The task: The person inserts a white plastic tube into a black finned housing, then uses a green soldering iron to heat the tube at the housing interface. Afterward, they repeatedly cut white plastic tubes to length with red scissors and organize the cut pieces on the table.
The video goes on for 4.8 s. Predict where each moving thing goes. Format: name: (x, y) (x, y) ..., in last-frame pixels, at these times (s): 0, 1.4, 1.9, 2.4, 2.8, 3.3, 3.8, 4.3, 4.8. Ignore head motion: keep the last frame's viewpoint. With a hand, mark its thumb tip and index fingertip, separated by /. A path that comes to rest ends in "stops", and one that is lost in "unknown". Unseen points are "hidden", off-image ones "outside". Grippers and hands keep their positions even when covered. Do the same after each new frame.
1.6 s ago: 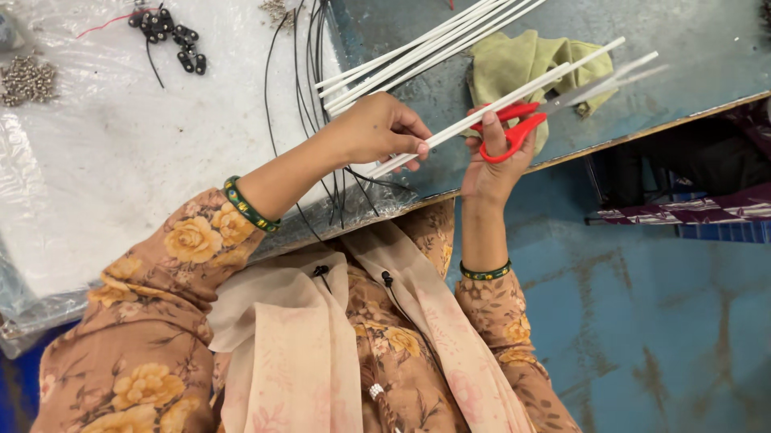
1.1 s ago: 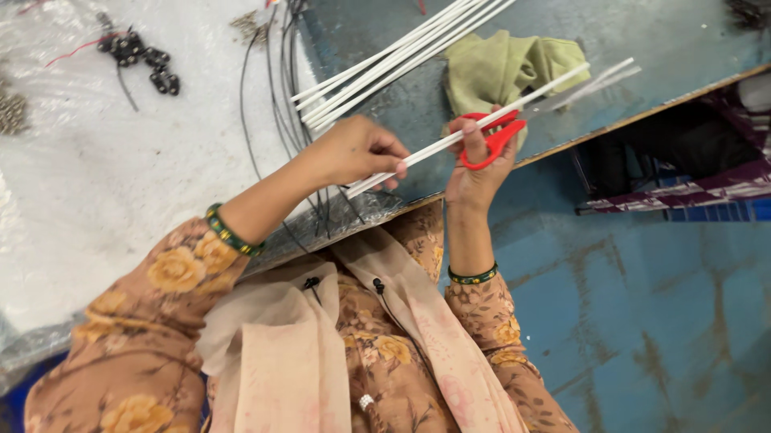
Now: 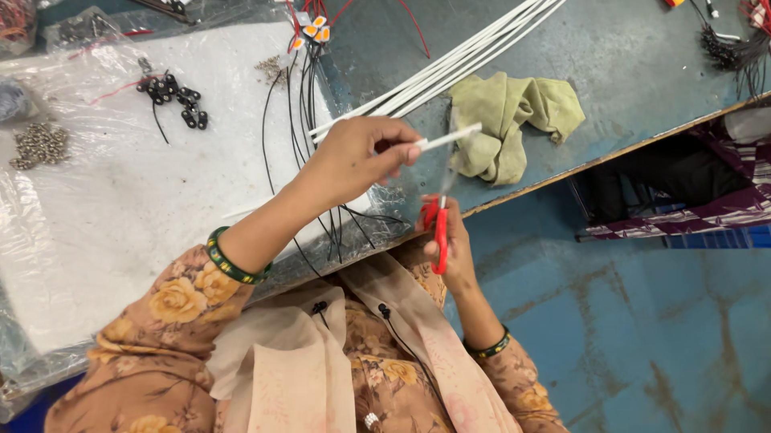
red-handled scissors: (442, 207) (490, 194) (503, 141) (536, 85) (500, 123) (490, 137) stops
pair of white tubes: (355, 172) (335, 65) (389, 65) (369, 77) (371, 79) hidden hidden hidden hidden
bundle of long white tubes: (446, 70) (446, 70) (446, 70) (446, 70) (446, 70) (459, 68) (469, 60) (459, 69) (453, 85)
left hand: (415, 152)/(417, 153) (434, 53)/(431, 55) (437, 37)/(423, 45) (356, 63)/(345, 52) (364, 97)/(353, 92) (376, 113)/(367, 112) (376, 112)/(370, 116) (362, 138)/(356, 145) (363, 146)/(361, 160)
right hand: (428, 243)/(429, 196) (475, 229)/(448, 198) (437, 178)/(452, 157) (499, 113)/(521, 99) (489, 169)/(514, 138) (397, 133)/(383, 131) (419, 115)/(401, 116) (400, 105)/(380, 107) (408, 115)/(392, 114)

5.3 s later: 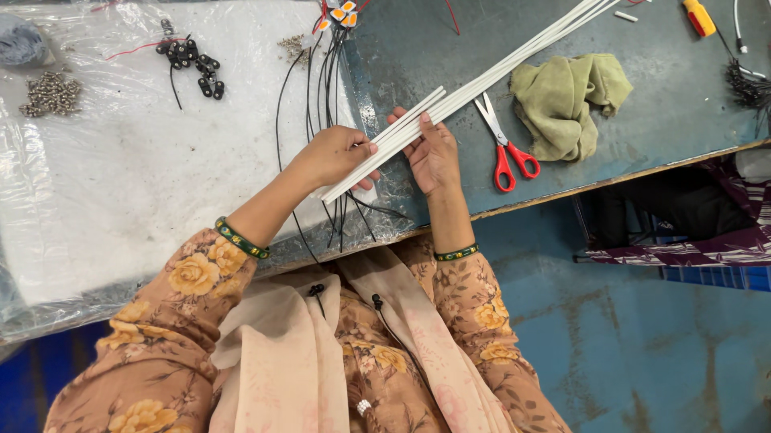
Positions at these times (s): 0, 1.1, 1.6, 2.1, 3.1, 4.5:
bundle of long white tubes: (470, 91) (465, 94) (468, 97) (530, 141) (509, 86) (489, 112)
small bunch of long white tubes: hidden hidden hidden (441, 70) (428, 43) (426, 97)
left hand: (374, 146)/(375, 160) (373, 139)/(369, 143) (372, 147)/(370, 150) (364, 109)/(363, 113) (332, 86)/(334, 92) (359, 163)/(362, 168)
right hand: (426, 113)/(412, 114) (424, 122)/(415, 125) (426, 124)/(414, 127) (533, 133)/(516, 114) (487, 80)/(512, 72) (400, 105)/(387, 101)

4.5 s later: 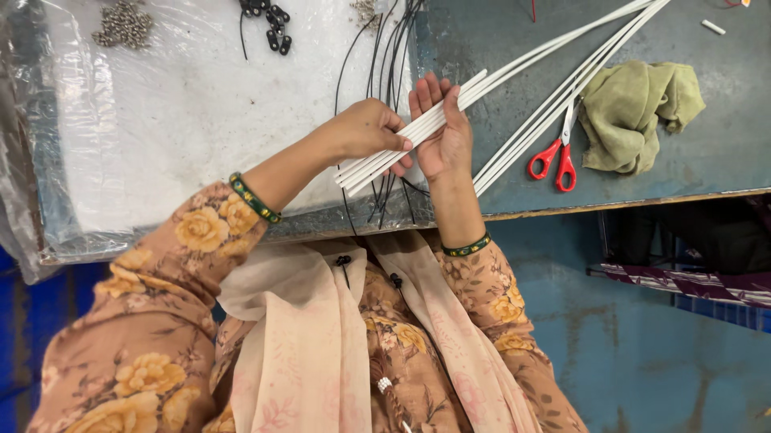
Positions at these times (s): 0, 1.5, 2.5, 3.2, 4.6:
red-handled scissors: (563, 142) (563, 142) (560, 145) (519, 218) (479, 139)
small bunch of long white tubes: (488, 84) (468, 88) (457, 95) (456, 97) (480, 105)
left hand: (407, 143)/(407, 148) (476, 88)/(443, 101) (430, 109)/(427, 116) (436, 107)/(435, 118) (442, 111)/(437, 125)
right hand: (457, 89)/(444, 82) (428, 91)/(414, 79) (520, 171)/(554, 162) (515, 259)/(481, 223) (475, 153)/(439, 164)

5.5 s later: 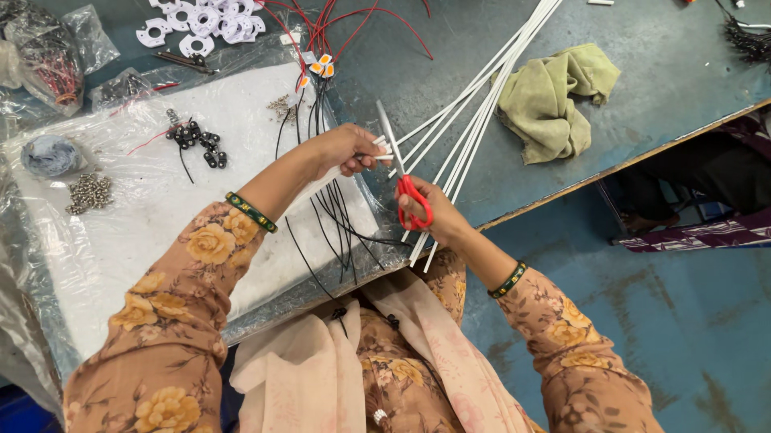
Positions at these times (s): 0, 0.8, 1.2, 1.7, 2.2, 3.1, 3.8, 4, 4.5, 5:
red-handled scissors: (402, 177) (498, 212) (495, 204) (495, 205) (492, 189) (515, 157) stops
small bunch of long white tubes: (458, 102) (458, 102) (458, 102) (458, 102) (463, 82) (440, 104) (436, 118) (425, 132) (426, 127) (425, 122)
bunch of short white tubes: (323, 178) (424, 64) (410, 77) stops
single short white tube: hidden hidden hidden (411, 32) (402, 77) (387, 152) (396, 161) stops
left hand: (381, 151)/(383, 164) (459, 39)/(443, 47) (397, 53)/(395, 48) (405, 43)/(394, 34) (437, 97)/(431, 91) (404, 140)/(406, 148) (409, 147)/(419, 160) (410, 148)/(418, 162) (391, 172)/(405, 182) (391, 184)/(404, 190)
right hand: (401, 193)/(397, 199) (481, 223)/(472, 222) (476, 217)/(468, 215) (458, 210)/(463, 204) (462, 195)/(462, 192) (446, 109)/(417, 115) (426, 126)/(415, 123) (429, 124)/(417, 123) (429, 110)/(416, 108) (430, 106)/(419, 102)

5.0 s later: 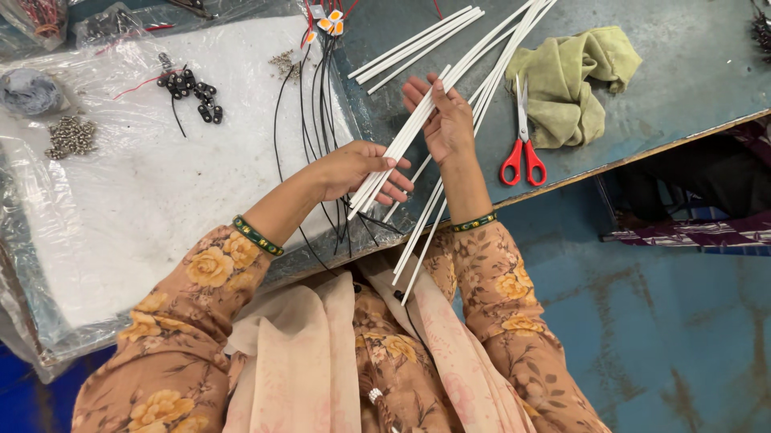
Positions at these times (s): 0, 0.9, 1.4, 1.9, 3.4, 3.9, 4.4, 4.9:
red-handled scissors: (524, 141) (524, 141) (524, 141) (524, 141) (457, 170) (433, 123) (430, 123) (432, 116)
small bunch of long white tubes: (434, 96) (448, 82) (446, 76) (451, 79) (420, 71) (424, 80) (429, 76) (497, 37)
left hand: (393, 159)/(405, 166) (294, 115)/(269, 68) (358, 39)/(360, 54) (448, 79)/(435, 102) (399, 84)/(404, 96) (406, 92)/(412, 103) (408, 87)/(412, 99) (411, 94)/(417, 105)
right hand: (440, 79)/(428, 75) (441, 75)/(427, 72) (425, 80)/(410, 80) (411, 88)/(397, 90) (469, 199)/(450, 182) (438, 141)/(420, 141) (418, 155)/(419, 151) (416, 144)/(425, 143)

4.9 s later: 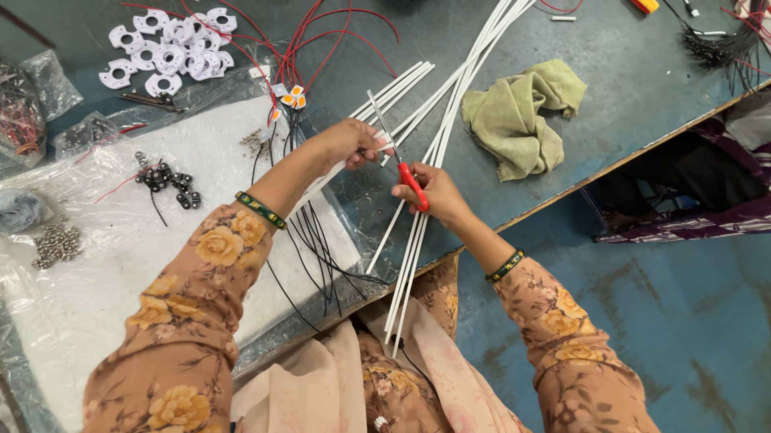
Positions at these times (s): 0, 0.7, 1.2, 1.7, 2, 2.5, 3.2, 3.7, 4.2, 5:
red-handled scissors: (401, 165) (528, 119) stops
small bunch of long white tubes: (452, 81) (452, 81) (452, 81) (458, 73) (451, 71) (445, 44) (447, 164) (450, 173) (462, 169) (374, 182)
bunch of short white tubes: (323, 180) (344, 128) (367, 112) (370, 121) (370, 121) (370, 121) (370, 121) (370, 121) (370, 121) hidden
single short white tube: hidden hidden hidden hidden hidden hidden hidden (318, 326) (319, 262) (352, 209)
left hand: (381, 142)/(387, 152) (390, 64)/(394, 78) (400, 50)/(392, 63) (432, 115)/(423, 94) (420, 97)/(417, 87) (444, 55)/(425, 57) (386, 218)/(388, 229) (366, 275)/(379, 276) (273, 219)/(298, 200) (355, 147)/(361, 138)
right hand: (392, 190)/(400, 186) (529, 140)/(538, 135) (431, 185)/(444, 164) (397, 207)/(403, 173) (391, 204)/(397, 169) (393, 194)/(404, 165) (476, 171)/(423, 144) (474, 142)/(446, 150) (452, 156)/(438, 186) (361, 204)/(335, 201)

